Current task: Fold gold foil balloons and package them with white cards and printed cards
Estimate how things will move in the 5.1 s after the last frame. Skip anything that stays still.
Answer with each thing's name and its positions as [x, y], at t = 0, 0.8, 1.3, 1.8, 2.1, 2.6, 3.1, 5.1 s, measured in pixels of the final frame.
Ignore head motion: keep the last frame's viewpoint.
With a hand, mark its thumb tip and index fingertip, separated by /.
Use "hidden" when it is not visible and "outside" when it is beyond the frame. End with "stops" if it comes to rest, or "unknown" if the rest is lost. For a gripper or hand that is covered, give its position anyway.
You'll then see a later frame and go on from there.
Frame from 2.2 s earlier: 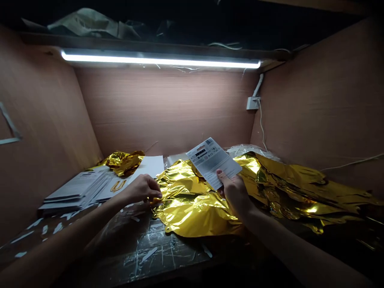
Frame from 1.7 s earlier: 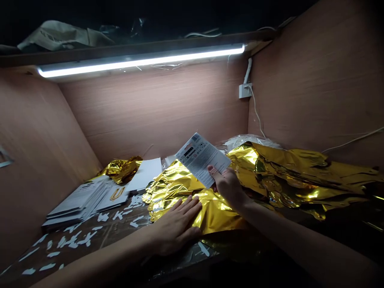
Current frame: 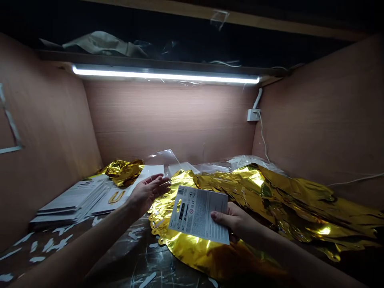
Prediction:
printed card bundle with folded balloon: [200, 214] [203, 203] [199, 200] [203, 197] [204, 194] [196, 198] [178, 194] [168, 201]
clear plastic packaging bag: [163, 168] [163, 177] [161, 177] [160, 176] [160, 177] [160, 179] [165, 184] [168, 202]
left hand: [161, 178]/[162, 175] [169, 192]/[172, 189] [171, 195]/[174, 191] [170, 195]/[175, 192] [171, 195]/[175, 191] [172, 199]/[176, 193] [174, 201]/[177, 195] [167, 193]/[169, 192]
right hand: [210, 213]/[215, 227] [211, 205]/[220, 217] [207, 200]/[216, 212] [210, 198]/[217, 210] [211, 194]/[221, 205] [203, 202]/[211, 218] [198, 203]/[201, 217] [223, 170]/[225, 166]

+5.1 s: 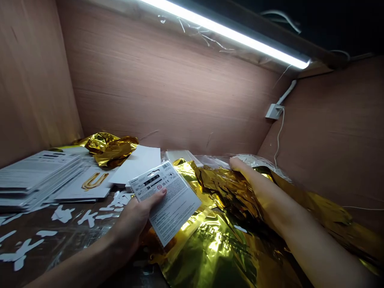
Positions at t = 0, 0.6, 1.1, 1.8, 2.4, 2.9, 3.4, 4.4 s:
printed card bundle with folded balloon: [166, 201] [167, 194] [169, 196] [181, 220] [188, 200] [187, 198] [186, 199] [204, 249]
clear plastic packaging bag: [166, 202] [169, 197] [170, 200] [182, 223] [188, 204] [187, 201] [186, 201] [204, 251]
thin white straw: hidden [217, 149] [217, 200] [198, 208] hidden hidden hidden hidden
clear adhesive backing strip: hidden hidden hidden hidden hidden [184, 248] [344, 210] hidden
left hand: [167, 191]/[168, 188] [160, 188]/[167, 185] [161, 190]/[169, 186] [179, 214]/[184, 212] [187, 223]/[191, 205] [185, 224]/[191, 210] [179, 212]/[183, 204] outside
right hand: [226, 166]/[229, 163] [230, 156]/[227, 156] [242, 200]/[236, 202] [224, 244]/[214, 227] [197, 249]/[190, 247] [183, 249]/[183, 261] outside [224, 276]/[225, 284]

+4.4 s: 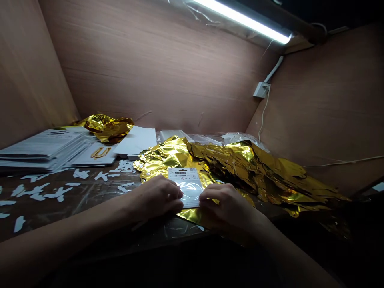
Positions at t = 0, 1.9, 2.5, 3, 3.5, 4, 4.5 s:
gold foil balloon: [201, 210] [201, 210] [201, 210] [207, 197] [209, 201] [208, 202] [217, 216]
left hand: [180, 205]/[178, 205] [82, 160]/[71, 166] [111, 153]/[96, 158] [158, 179]/[161, 178] [168, 197]/[175, 180] [134, 200]/[145, 181] [144, 210]/[158, 192]

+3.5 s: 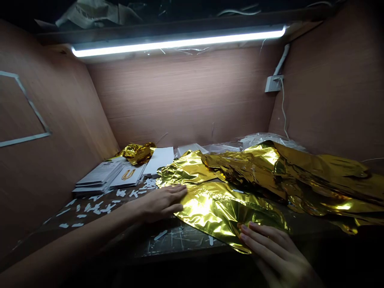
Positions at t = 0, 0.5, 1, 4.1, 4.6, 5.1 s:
gold foil balloon: [219, 211] [217, 212] [222, 226] [182, 211] [167, 190] [171, 184]
left hand: [185, 208]/[191, 192] [156, 211]/[165, 195] [165, 220]/[175, 204] unknown
right hand: [257, 252]/[240, 237] [257, 251]/[242, 234] [273, 278]/[252, 260] [218, 252]/[205, 227] [227, 196]/[216, 195] [202, 186]/[191, 177]

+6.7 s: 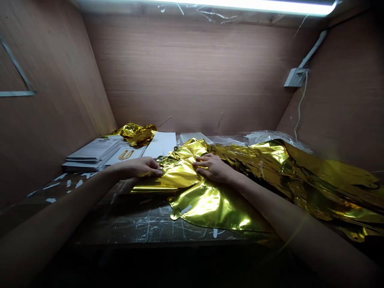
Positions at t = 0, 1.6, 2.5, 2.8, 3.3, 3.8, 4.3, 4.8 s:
gold foil balloon: [174, 174] [171, 181] [178, 180] [179, 178] [174, 181] [177, 180] [183, 177] [180, 179]
left hand: [164, 174]/[154, 179] [150, 175]/[142, 178] unknown
right hand: [197, 170]/[192, 164] [203, 167]/[205, 164] [210, 170]/[208, 160] [210, 165]/[208, 157] [196, 176]/[195, 171] [196, 178]/[192, 173] [208, 166]/[206, 165] [192, 188]/[180, 186]

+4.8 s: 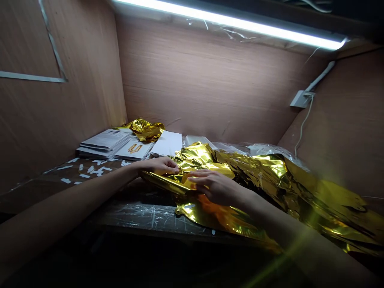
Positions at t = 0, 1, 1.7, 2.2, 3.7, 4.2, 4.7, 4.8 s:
gold foil balloon: [186, 178] [185, 180] [184, 185] [182, 184] [183, 184] [182, 185] [179, 183] [178, 184]
left hand: [182, 174]/[172, 178] [171, 179]/[160, 179] [178, 220]/[186, 196] [182, 217]/[185, 196] [154, 201]/[164, 194] [152, 202]/[162, 202] unknown
right hand: [197, 187]/[186, 184] [196, 195]/[186, 183] [195, 196]/[185, 184] [194, 197]/[184, 186] stops

